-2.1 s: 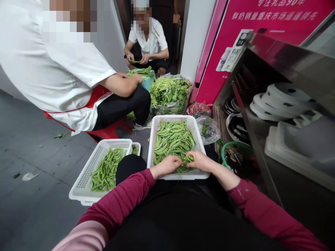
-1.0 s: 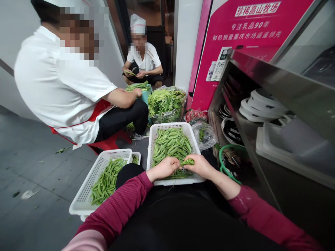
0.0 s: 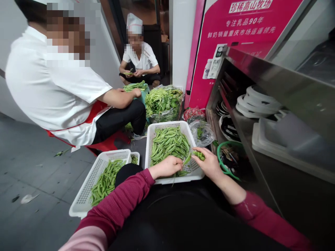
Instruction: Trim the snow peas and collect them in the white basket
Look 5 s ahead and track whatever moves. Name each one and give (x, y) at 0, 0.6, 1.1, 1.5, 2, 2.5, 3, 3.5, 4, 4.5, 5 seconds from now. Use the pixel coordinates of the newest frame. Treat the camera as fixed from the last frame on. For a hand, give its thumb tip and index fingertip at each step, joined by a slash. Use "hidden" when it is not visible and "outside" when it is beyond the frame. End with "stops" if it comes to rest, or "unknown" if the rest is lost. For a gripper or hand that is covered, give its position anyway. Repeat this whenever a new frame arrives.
handful of green snow peas: (198, 155) (186, 162) (183, 166) (188, 159) (190, 160) (202, 150) (187, 162) (200, 153) (114, 162) hidden hidden
left hand: (182, 166)/(182, 173) (164, 156)/(161, 163) (164, 158)/(162, 166) (180, 166)/(182, 171) (182, 163)/(182, 169) (178, 163)/(182, 165) (181, 166)/(178, 171) (161, 165)/(163, 168) (161, 184)/(165, 187) (155, 174)/(154, 181) (162, 162)/(160, 171)
right hand: (192, 156)/(191, 152) (186, 166)/(183, 164) (186, 171)/(183, 169) (186, 165)/(185, 162) (186, 164)/(184, 162) (195, 151)/(195, 149) (189, 162)/(187, 162) (195, 146)/(196, 144) (102, 157)/(107, 160) (175, 165)/(175, 166) (185, 176)/(185, 173)

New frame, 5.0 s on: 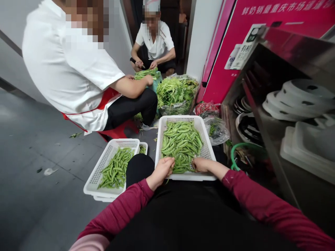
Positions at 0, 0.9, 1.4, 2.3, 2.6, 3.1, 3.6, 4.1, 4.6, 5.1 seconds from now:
handful of green snow peas: hidden (197, 164) (202, 172) (204, 160) (189, 151) (202, 158) (207, 160) (222, 153) (200, 160) (198, 148)
left hand: (175, 157)/(172, 166) (194, 172)/(194, 174) (190, 166)/(196, 159) (189, 168)/(186, 173) (177, 155)/(174, 165) (195, 158)/(194, 163) (199, 160)/(198, 163) (192, 159)/(193, 162) (194, 160)/(191, 165) (178, 153)/(174, 159)
right hand: (195, 172)/(196, 170) (198, 161)/(193, 159) (202, 172)/(198, 172) (206, 150)/(199, 149) (190, 153)/(188, 152) (201, 160)/(200, 157) (202, 162)/(200, 160) (215, 152)/(215, 150) (202, 158)/(197, 155) (195, 147)/(197, 149)

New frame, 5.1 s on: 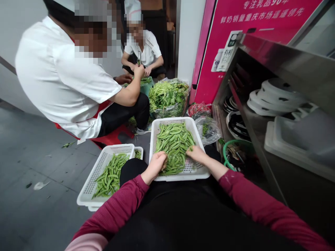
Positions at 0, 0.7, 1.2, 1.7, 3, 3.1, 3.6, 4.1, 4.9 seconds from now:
handful of green snow peas: (190, 149) (193, 160) (200, 158) (198, 154) (191, 154) (191, 154) (191, 155) (204, 151) (187, 159)
left hand: (169, 155)/(166, 161) (185, 161)/(187, 166) (181, 164)/(180, 168) (185, 163)/(186, 170) (174, 165)/(176, 170) (175, 164)/(180, 166) (184, 158)/(187, 163) (173, 159)/(175, 164) (181, 160)/(179, 165)
right hand: (187, 148)/(189, 150) (190, 163)/(188, 161) (192, 159)/(191, 158) (192, 154)/(191, 151) unknown

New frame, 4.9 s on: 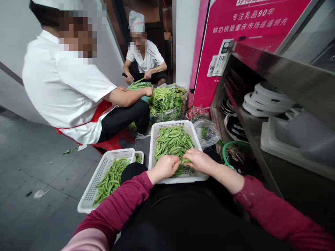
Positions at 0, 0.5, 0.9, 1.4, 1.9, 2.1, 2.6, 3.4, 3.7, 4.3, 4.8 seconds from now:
handful of green snow peas: (186, 160) (194, 148) (182, 158) (189, 167) (190, 165) (190, 165) (194, 162) (202, 161) (191, 166) (201, 143) (184, 157)
left hand: (180, 162)/(178, 167) (171, 160)/(169, 166) (170, 159)/(168, 169) (180, 168)/(183, 171) (181, 165)/(185, 169) (181, 165)/(185, 170) (182, 165)/(184, 167) (186, 171)/(190, 175) (183, 171)/(184, 175) (166, 151)/(166, 155) (170, 155)/(167, 163)
right hand: (185, 162)/(185, 162) (189, 150)/(188, 151) (184, 157)/(181, 160) (191, 169)/(185, 171) (192, 168)/(183, 165) (192, 168)/(183, 164) (190, 162)/(189, 160) (196, 159)/(193, 154) (193, 168)/(187, 169) (193, 143)/(193, 144) (186, 160)/(185, 162)

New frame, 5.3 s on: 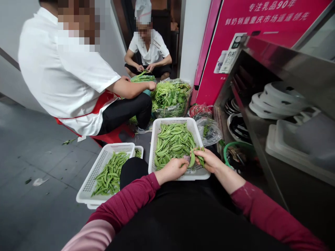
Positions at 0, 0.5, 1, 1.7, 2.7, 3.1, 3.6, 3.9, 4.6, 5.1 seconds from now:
handful of green snow peas: (198, 157) (196, 158) (194, 165) (200, 170) (196, 168) (211, 147) (184, 154) (183, 156) (198, 157) (202, 159)
left hand: (187, 165)/(190, 168) (188, 170)/(189, 176) (185, 171)/(186, 176) (189, 169)/(191, 164) (183, 172)/(181, 173) (187, 150)/(185, 152) (173, 154)/(169, 159) (173, 155)/(170, 162) (184, 157)/(185, 162) (184, 165)/(183, 169)
right hand: (193, 152)/(194, 154) (192, 153)/(190, 153) (188, 165)/(187, 165) (193, 167)/(193, 167) (193, 174)/(192, 172) (209, 142)/(208, 144) (180, 160)/(180, 157) (177, 161)/(174, 158) (193, 162)/(192, 159) (194, 157)/(192, 154)

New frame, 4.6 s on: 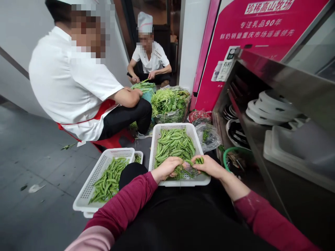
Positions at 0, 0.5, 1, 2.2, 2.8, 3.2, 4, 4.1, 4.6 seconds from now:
handful of green snow peas: (198, 162) (201, 164) (203, 164) (186, 165) (210, 160) (204, 161) (200, 166) (204, 165) (211, 163)
left hand: (184, 162)/(185, 167) (184, 170)/(183, 174) (191, 167)/(192, 174) (172, 159)/(174, 164) (196, 171)/(191, 176) (198, 171)/(193, 171) (189, 163)/(190, 168) (188, 165)/(189, 170) (196, 170)/(197, 176)
right hand: (193, 167)/(192, 164) (193, 162)/(192, 159) (199, 160)/(196, 156) (190, 167)/(190, 166) (202, 161)/(202, 161) (201, 162)/(202, 160) (194, 165)/(194, 165) (197, 165)/(197, 165) (207, 160)/(206, 160)

